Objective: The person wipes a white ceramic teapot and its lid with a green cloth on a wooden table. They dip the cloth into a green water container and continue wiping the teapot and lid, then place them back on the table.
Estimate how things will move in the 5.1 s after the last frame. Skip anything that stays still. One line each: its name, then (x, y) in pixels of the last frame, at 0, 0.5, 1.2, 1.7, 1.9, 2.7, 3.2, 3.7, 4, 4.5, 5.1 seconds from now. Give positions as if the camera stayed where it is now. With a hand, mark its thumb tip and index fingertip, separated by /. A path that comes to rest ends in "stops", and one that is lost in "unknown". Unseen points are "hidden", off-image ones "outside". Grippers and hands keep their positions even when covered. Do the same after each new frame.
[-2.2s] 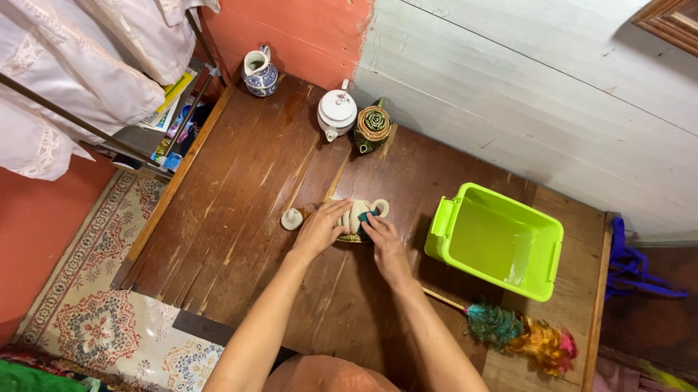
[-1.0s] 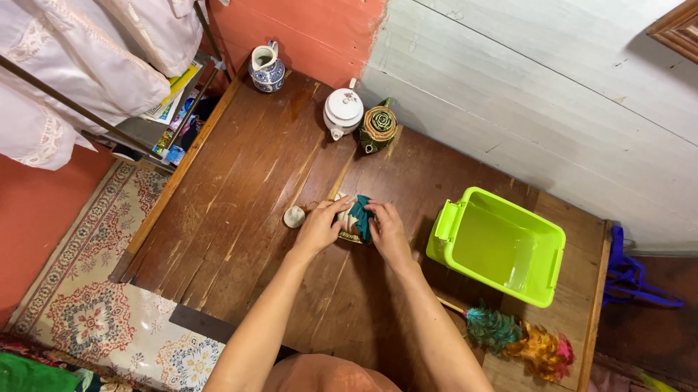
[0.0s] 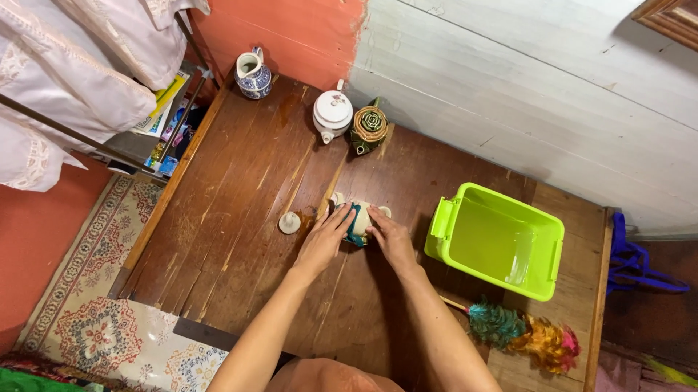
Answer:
teal green cloth: (353, 225) (354, 230) (353, 231) (350, 235) (353, 215) (347, 232) (350, 233) (353, 226) (346, 234) (353, 226) (371, 224)
left hand: (347, 231)/(356, 212) (355, 258)/(357, 223) (358, 250)/(355, 216) (354, 261)/(349, 225) (362, 234)/(355, 202) (359, 259)/(346, 226) (360, 255)/(351, 220) (359, 242)/(357, 212) (350, 241)/(355, 220) (356, 250)/(344, 200) (351, 249)/(355, 212)
right hand: (365, 228)/(365, 208) (370, 225)/(370, 206) (362, 226)/(361, 207) (364, 228)/(361, 207) (365, 231)/(361, 209) (367, 223)/(364, 201) (365, 227)/(362, 206) (365, 232)/(366, 211) (366, 233)/(377, 210) (368, 237)/(358, 225) (374, 237)/(371, 214)

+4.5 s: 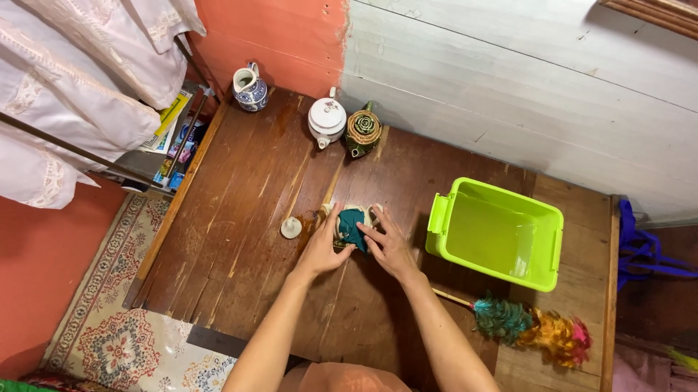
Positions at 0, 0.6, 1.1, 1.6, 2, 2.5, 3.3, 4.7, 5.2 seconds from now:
cream ribbed ceramic teapot: (353, 223) (355, 222) (348, 220) (346, 211) (346, 216) (348, 214) (351, 212) (342, 219) (346, 217)
teal green cloth: (351, 228) (369, 225) (365, 218) (355, 203) (346, 209) (347, 206) (368, 213) (341, 220) (345, 220)
left hand: (355, 250)/(340, 202) (351, 250)/(352, 214) (344, 215)/(344, 205) (341, 225)/(341, 196) (336, 220)/(339, 206) (337, 223)/(339, 210) (346, 221)/(343, 206) (338, 231)/(330, 202) (335, 235)/(337, 217)
right hand: (366, 237)/(356, 226) (373, 237)/(369, 215) (374, 220)/(369, 214) (361, 228)/(352, 205) (352, 234)/(345, 209) (343, 238)/(341, 214) (369, 225)/(369, 207) (363, 219)/(349, 208) (366, 222)/(349, 213)

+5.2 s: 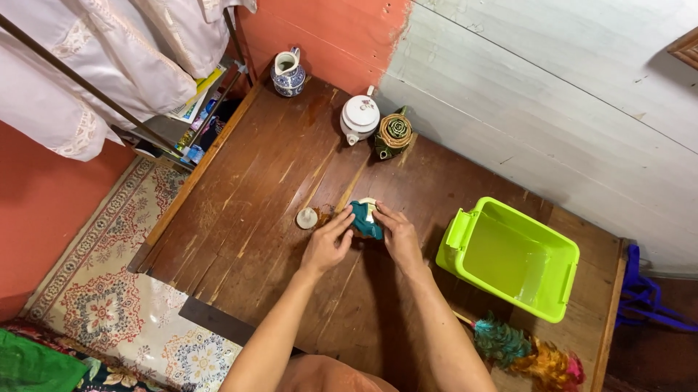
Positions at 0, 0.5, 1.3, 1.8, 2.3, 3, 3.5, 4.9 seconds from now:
teal green cloth: (364, 220) (347, 217) (347, 221) (358, 208) (363, 209) (372, 212) (377, 211) (375, 225)
left hand: (352, 233)/(357, 216) (340, 221)/(342, 214) (345, 229)/(346, 212) (355, 213)/(361, 203) (356, 219)/(365, 210) (362, 230)/(364, 202) (357, 232)/(366, 203) (356, 230)/(362, 203)
right hand: (383, 225)/(369, 213) (376, 223)/(368, 209) (371, 220)/(370, 203) (377, 213)/(373, 197) (383, 218)/(377, 209) (378, 228)/(373, 209) (371, 234)/(376, 207) (354, 255)/(362, 228)

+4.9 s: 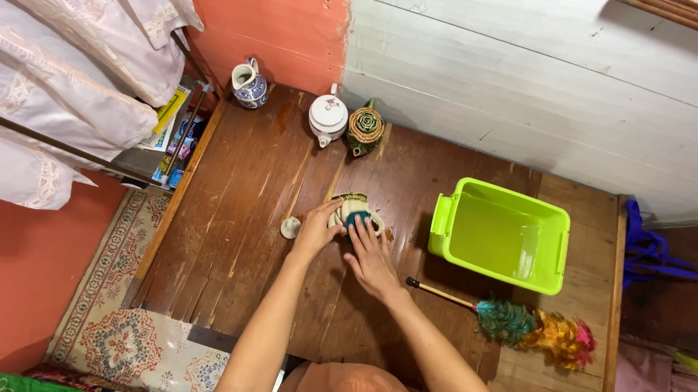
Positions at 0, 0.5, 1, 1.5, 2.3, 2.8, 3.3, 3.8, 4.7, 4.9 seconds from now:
teal green cloth: (359, 222) (357, 223) (352, 216) (356, 213) (347, 227) (347, 225) (348, 222) (339, 220) (328, 220) (318, 217)
left hand: (343, 230)/(344, 201) (342, 230)/(343, 202) (344, 231)/(336, 198) (354, 217)/(354, 196) (359, 249)/(348, 218) (365, 248)/(351, 217) (336, 237)/(346, 210) (326, 228)/(335, 207) (322, 222)/(330, 210) (311, 228)/(317, 207)
right hand: (342, 256)/(346, 228) (347, 261)/(349, 233) (360, 237)/(354, 209) (368, 219)/(364, 194) (362, 224)/(355, 205) (366, 223)/(360, 203) (372, 230)/(372, 212) (362, 232)/(361, 204) (364, 222)/(357, 212) (362, 222)/(357, 212)

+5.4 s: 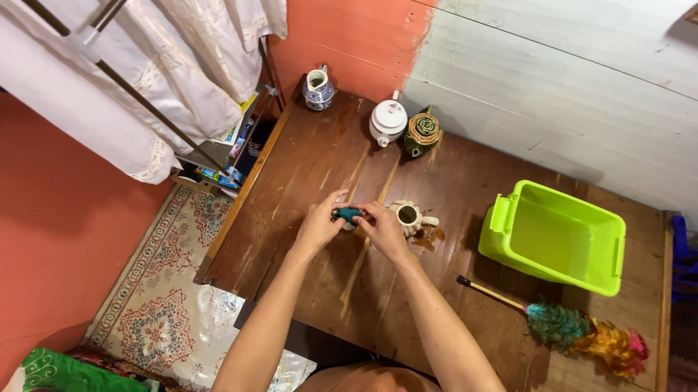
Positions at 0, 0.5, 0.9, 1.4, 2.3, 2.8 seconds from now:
teal green cloth: (348, 215) (360, 224) (354, 219) (351, 229) (351, 225) (346, 234)
left hand: (343, 222)/(347, 192) (339, 226)/(349, 209) (344, 224)/(349, 217) (343, 223)/(345, 221) (339, 229)/(343, 224) (338, 236)/(343, 226)
right hand: (353, 219)/(352, 207) (361, 231)/(367, 226) (357, 224)/(357, 216) (353, 236)/(354, 225) (352, 227)/(353, 217) (349, 238)/(346, 231)

